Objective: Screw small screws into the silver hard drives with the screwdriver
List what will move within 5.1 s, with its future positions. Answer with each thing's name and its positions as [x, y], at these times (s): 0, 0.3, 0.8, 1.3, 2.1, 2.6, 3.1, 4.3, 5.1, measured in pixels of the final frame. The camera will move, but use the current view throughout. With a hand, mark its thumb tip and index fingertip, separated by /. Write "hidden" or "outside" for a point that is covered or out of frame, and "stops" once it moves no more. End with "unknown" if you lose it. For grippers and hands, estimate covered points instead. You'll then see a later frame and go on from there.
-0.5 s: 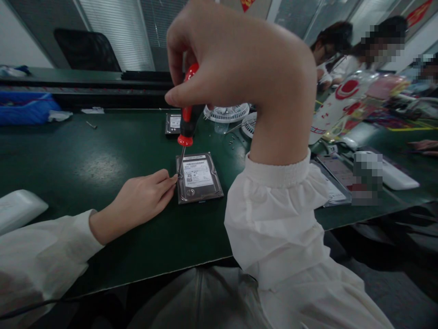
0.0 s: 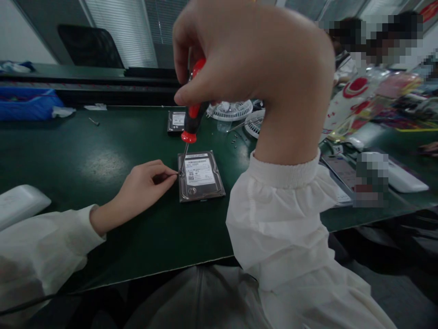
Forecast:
red and black screwdriver: [192, 120] [187, 119] [189, 122] [191, 123] [203, 103] [255, 87] [249, 184] [245, 191] [245, 191]
left hand: [176, 178]/[177, 178] [183, 176]/[179, 181] [183, 176]/[178, 181] [182, 176]/[177, 181] [182, 177]/[177, 181] [177, 176]/[173, 181] [177, 175]/[177, 180] [177, 176]/[175, 167] [179, 162]/[178, 152]
right hand: [189, 99]/[182, 73] [189, 98]/[179, 83] [172, 89]/[179, 88] [185, 88]/[171, 71] [207, 62]/[199, 62] [267, 50]/[258, 56] [245, 190]/[247, 185] [231, 150]/[235, 142] unknown

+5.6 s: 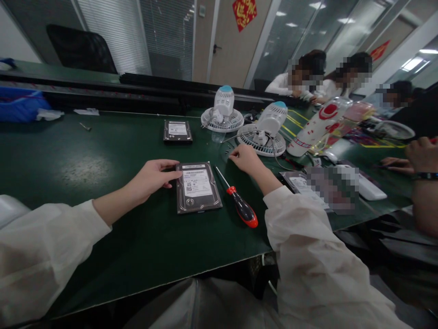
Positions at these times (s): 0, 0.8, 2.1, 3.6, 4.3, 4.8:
red and black screwdriver: [238, 200] [238, 200] [238, 200] [239, 197] [225, 82] [198, 112]
small metal screw: hidden [188, 164] [181, 171] stops
left hand: [181, 173]/[180, 163] [187, 180]/[184, 171] [187, 181]/[182, 169] [177, 173]/[181, 169] stops
right hand: [225, 156]/[229, 150] [187, 161]/[187, 163] [182, 169]/[180, 171] [232, 210]/[239, 194] [197, 82]/[198, 56] [193, 87]/[195, 71]

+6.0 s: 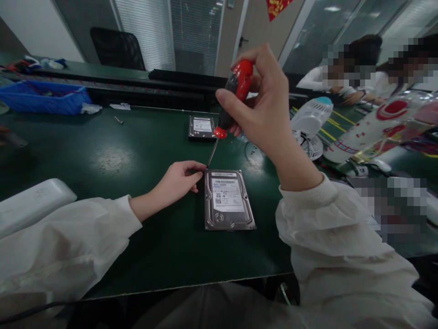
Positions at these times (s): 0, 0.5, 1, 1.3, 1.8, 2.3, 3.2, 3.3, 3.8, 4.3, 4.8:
red and black screwdriver: [227, 114] [231, 114] [236, 117] [235, 117] [236, 117] [234, 119] [259, 129] [259, 130] [265, 131] [265, 139] [249, 155]
left hand: [204, 174]/[208, 169] [204, 174]/[208, 169] [205, 173]/[208, 169] [204, 172]/[208, 169] [204, 172]/[208, 168] [205, 171]/[208, 168] [207, 169]/[207, 170] [206, 168]/[207, 170] [209, 169]/[208, 169] [206, 162]/[207, 161] [214, 166]/[211, 166]
right hand: [219, 93]/[233, 78] [226, 92]/[248, 83] [242, 81]/[251, 91] [240, 85]/[249, 91] [239, 81]/[260, 93] [236, 82]/[259, 95] [274, 99]/[279, 114] [278, 100]/[281, 116] [285, 107]/[285, 120] [276, 121]/[282, 128] [258, 156]/[261, 151]

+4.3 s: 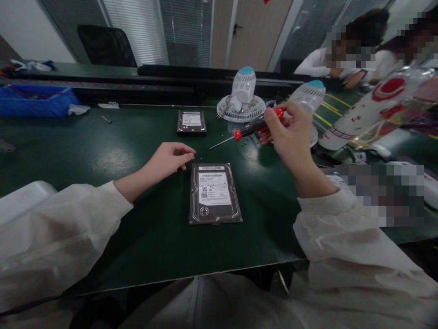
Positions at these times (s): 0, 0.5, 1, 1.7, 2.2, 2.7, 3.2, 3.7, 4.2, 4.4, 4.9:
red and black screwdriver: [250, 129] [238, 147] [243, 164] [243, 178] stops
small metal screw: hidden hidden hidden hidden hidden hidden hidden [224, 147] [193, 162] stops
left hand: [194, 157]/[196, 155] [204, 161]/[201, 161] [199, 160]/[195, 161] [229, 147]/[227, 146] [236, 140]/[237, 139] [202, 140]/[207, 144] [183, 154]/[187, 155] [186, 159]/[192, 161] [190, 165]/[195, 168] stops
right hand: [260, 109]/[268, 117] [247, 147]/[251, 143] [247, 175]/[249, 168] [249, 176]/[262, 179] [246, 145]/[250, 139] [243, 139]/[248, 134] [243, 140]/[249, 135] [220, 146]/[224, 150] [192, 162]/[194, 164] stops

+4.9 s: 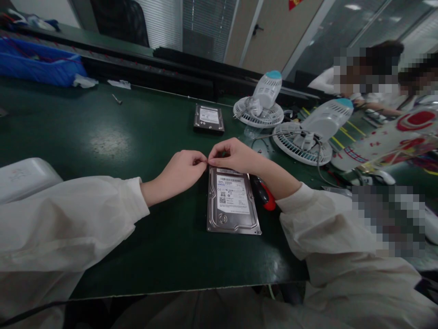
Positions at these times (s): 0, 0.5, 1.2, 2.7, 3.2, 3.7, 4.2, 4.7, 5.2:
red and black screwdriver: [259, 187] [259, 187] [259, 187] outside [245, 104] stops
left hand: [206, 164]/[209, 171] [206, 165]/[210, 170] [204, 163]/[210, 164] [218, 170]/[212, 165] [218, 171]/[212, 165] [218, 171]/[211, 166] [218, 171]/[212, 166] [211, 166]/[212, 165] [213, 165]/[212, 165]
right hand: [208, 164]/[208, 166] [209, 163]/[209, 165] [252, 157]/[248, 153] unknown

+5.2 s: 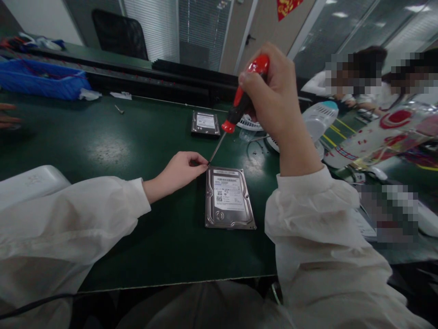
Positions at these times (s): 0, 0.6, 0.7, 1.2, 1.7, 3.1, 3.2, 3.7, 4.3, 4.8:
red and black screwdriver: [237, 110] [237, 110] [237, 111] [238, 115] [240, 115] [244, 118] [244, 117] [241, 114] stops
right hand: [240, 75]/[254, 81] [241, 74]/[253, 80] [240, 76]/[252, 81] [238, 92]/[243, 84] [248, 83]/[251, 92] [249, 90]/[260, 96] [254, 93]/[257, 94] [251, 96]/[251, 91] [243, 97]/[255, 95] [245, 99]/[248, 93]

